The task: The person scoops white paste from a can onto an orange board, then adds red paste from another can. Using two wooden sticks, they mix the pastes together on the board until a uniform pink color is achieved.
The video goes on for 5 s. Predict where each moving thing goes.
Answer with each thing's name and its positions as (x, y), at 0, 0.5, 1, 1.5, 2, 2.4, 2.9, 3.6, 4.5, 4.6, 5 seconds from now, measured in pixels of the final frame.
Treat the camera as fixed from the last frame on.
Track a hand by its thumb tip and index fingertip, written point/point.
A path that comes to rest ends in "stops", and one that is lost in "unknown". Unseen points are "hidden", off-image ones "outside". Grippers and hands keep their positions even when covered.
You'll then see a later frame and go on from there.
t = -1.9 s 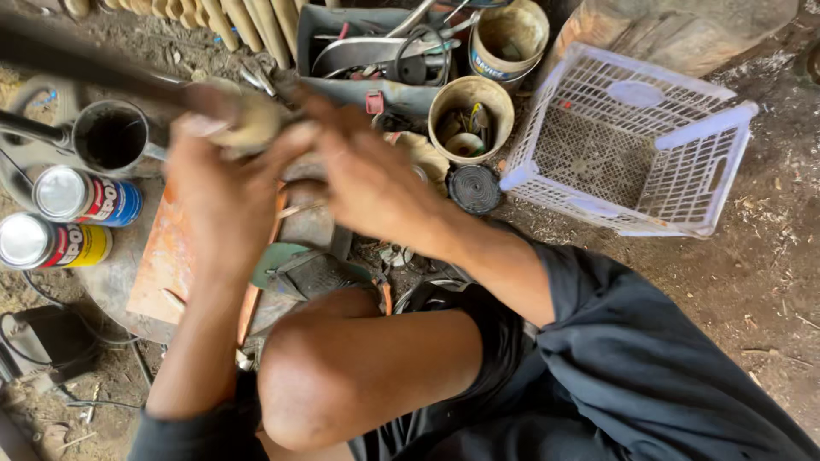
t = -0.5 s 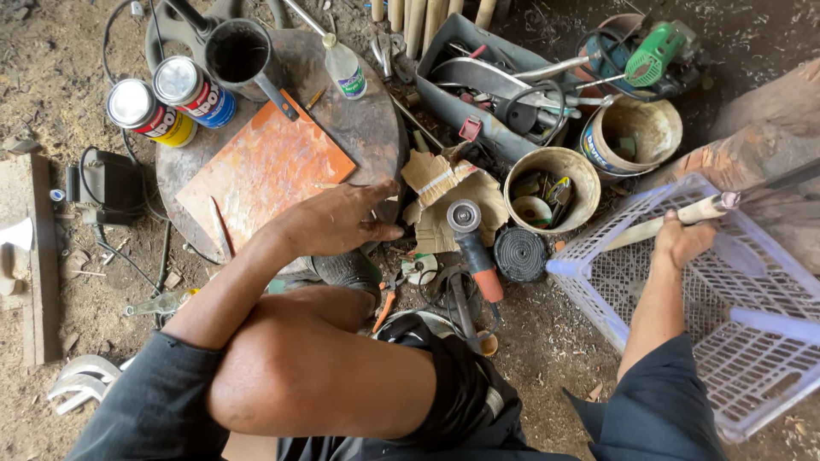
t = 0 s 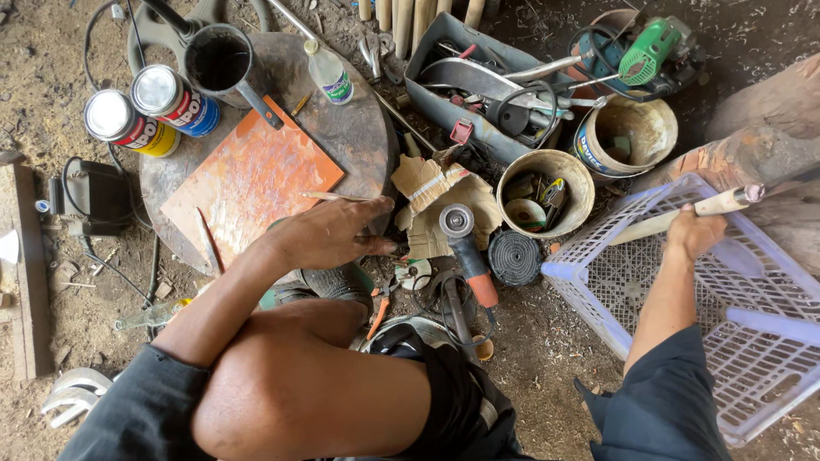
sickle with pale wooden handle: (711, 206) (708, 207) (653, 217) stops
longer wooden mixing stick: (209, 242) (209, 242) (209, 242) (209, 242) (209, 242) (209, 242) (195, 317) (216, 283) (243, 270) stops
shorter wooden mixing stick: (331, 196) (331, 196) (331, 196) (331, 196) (331, 196) (331, 196) (331, 196) (331, 196) (257, 219) (263, 222) (263, 236)
left hand: (391, 251)/(389, 199) (398, 256)/(395, 205) (385, 241)/(377, 195) (210, 366)/(200, 350) (175, 377)/(152, 371) (205, 362)/(181, 355) (200, 309)/(191, 311) (242, 296)/(236, 300) (256, 296)/(271, 301) (251, 298)/(266, 301) (246, 296)/(260, 298)
right hand: (689, 199)/(703, 204) (684, 200)/(695, 204) (562, 220)/(581, 200) (370, 260)/(364, 236) (329, 330)/(317, 307) (337, 353)/(322, 339) (283, 226)/(274, 216) unknown

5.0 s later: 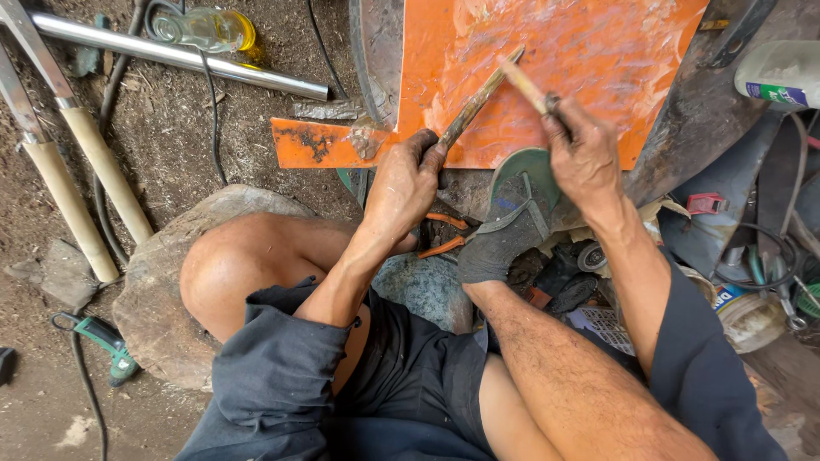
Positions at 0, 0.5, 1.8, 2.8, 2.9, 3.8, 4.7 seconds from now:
shorter wooden mixing stick: (538, 99) (549, 105) (542, 109) (570, 77) (548, 97) (529, 113) (538, 112)
left hand: (441, 148)/(439, 153) (441, 149)/(451, 156) (447, 148)/(451, 165) (441, 162)/(447, 140) (438, 165)/(448, 140) (445, 162)/(447, 148) (458, 157)/(451, 147)
right hand: (547, 123)/(546, 116) (561, 133)/(565, 112) (548, 136)/(545, 110) (568, 117)/(568, 94) (565, 121)/(566, 97) (536, 135)/(536, 116) (544, 140)/(548, 129)

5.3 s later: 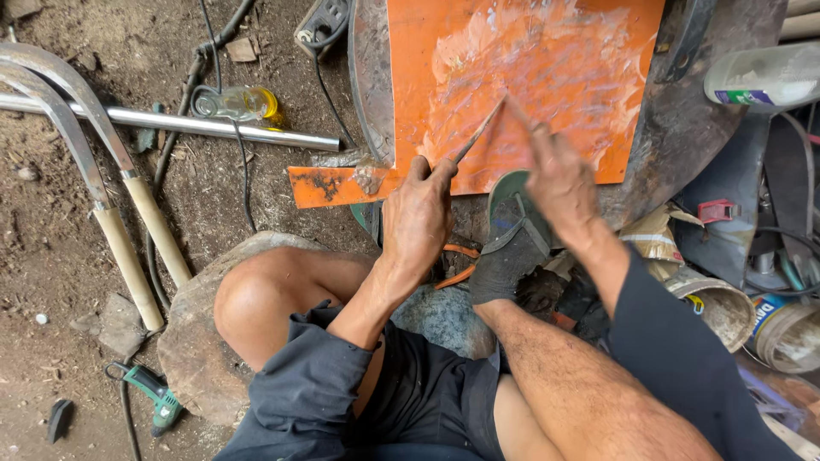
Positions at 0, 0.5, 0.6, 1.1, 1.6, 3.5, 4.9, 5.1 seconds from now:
longer wooden mixing stick: (464, 150) (446, 115) (483, 107) (479, 153) (436, 190) (657, 71) (472, 156) (473, 158)
shorter wooden mixing stick: (529, 125) (567, 141) stops
yellow epoxy can: hidden hidden hidden hidden outside hidden (415, 119) (418, 119)
left hand: (441, 192)/(451, 172) (418, 178)/(415, 163) (449, 183)/(451, 163) outside outside unknown
right hand: (536, 155)/(531, 133) (569, 159)/(582, 149) (554, 167)/(567, 149) (478, 184)/(463, 189) (439, 215)/(433, 225) (654, 118)/(645, 101) (492, 167)/(497, 162) (490, 171)/(492, 164)

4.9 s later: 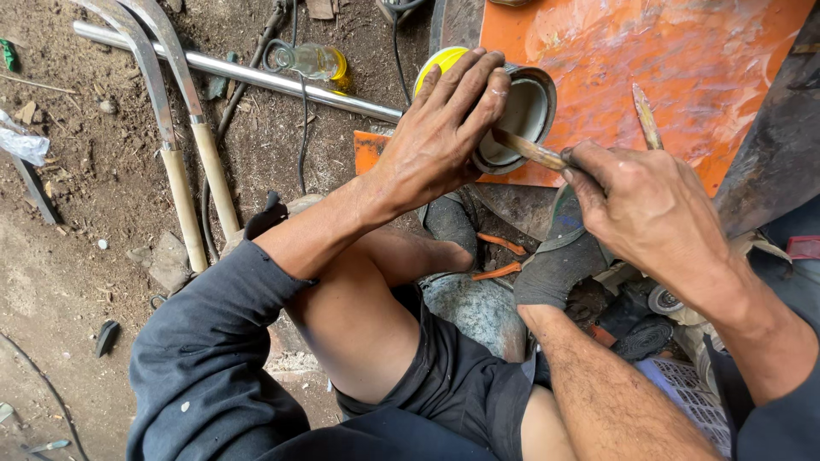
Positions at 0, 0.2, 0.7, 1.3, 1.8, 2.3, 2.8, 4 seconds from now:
left hand: (477, 155)/(505, 76) (476, 164)/(504, 72) (475, 171)/(496, 60) (477, 168)/(489, 56) (476, 170)/(491, 57) (472, 171)/(492, 57) (475, 172)/(491, 57) (474, 171)/(481, 56)
right hand: (571, 174)/(578, 169) (566, 177)/(569, 170) (551, 194)/(560, 172) (570, 184)/(565, 163) (571, 188)/(562, 178) (564, 190)/(556, 178) (562, 197)/(565, 168) (574, 193)/(559, 180)

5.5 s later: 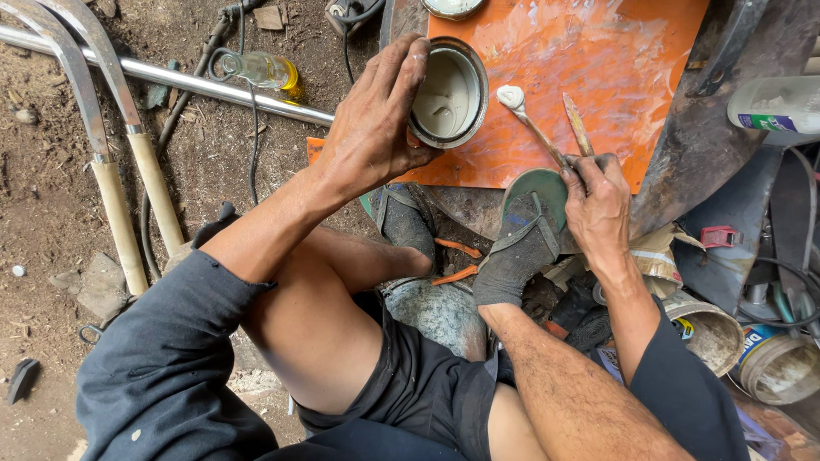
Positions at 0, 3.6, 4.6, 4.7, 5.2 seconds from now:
longer wooden mixing stick: (548, 145) (565, 161) (553, 159) stops
shorter wooden mixing stick: (582, 138) (582, 138) (486, 156) (495, 158) (499, 160)
right hand: (566, 172)/(570, 156) (670, 77)/(683, 57) (551, 181)/(563, 166) (552, 181)/(568, 167) (583, 212)/(598, 198)

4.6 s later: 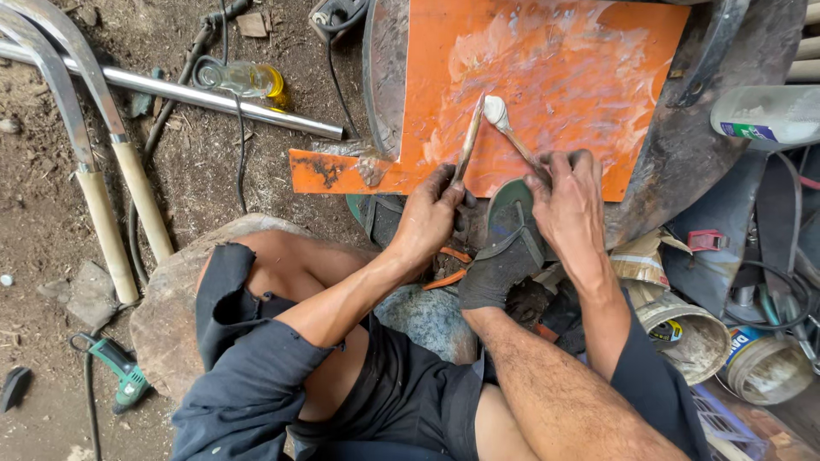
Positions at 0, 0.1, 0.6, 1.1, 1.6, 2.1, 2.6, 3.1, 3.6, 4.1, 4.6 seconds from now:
longer wooden mixing stick: (530, 158) (527, 161) (534, 162) (531, 183) (546, 165) (543, 147) (549, 166) (545, 168) (553, 157) (559, 175) (521, 188)
shorter wooden mixing stick: (466, 154) (475, 155) (479, 157) (492, 164) (485, 175) (481, 166) (480, 149) (479, 147) (481, 152) (486, 158) (514, 161)
left hand: (463, 186)/(470, 178) (467, 184)/(474, 178) (470, 178)/(478, 177) (475, 194)/(471, 179) (467, 201)/(467, 202) (465, 178)/(465, 188) (464, 155)/(464, 181) (462, 157)/(468, 176) (466, 161)/(468, 176) (469, 179)/(473, 177) (505, 200)/(505, 186)
right hand: (530, 179)/(542, 164) (532, 179)/(548, 164) (563, 210)/(578, 195) (546, 215)/(540, 197) (560, 203)/(566, 178) (553, 184)/(558, 155) (560, 206)/(563, 189) (552, 199)/(559, 168) (564, 190)/(565, 172) (557, 196)/(565, 176) (522, 195)/(512, 192)

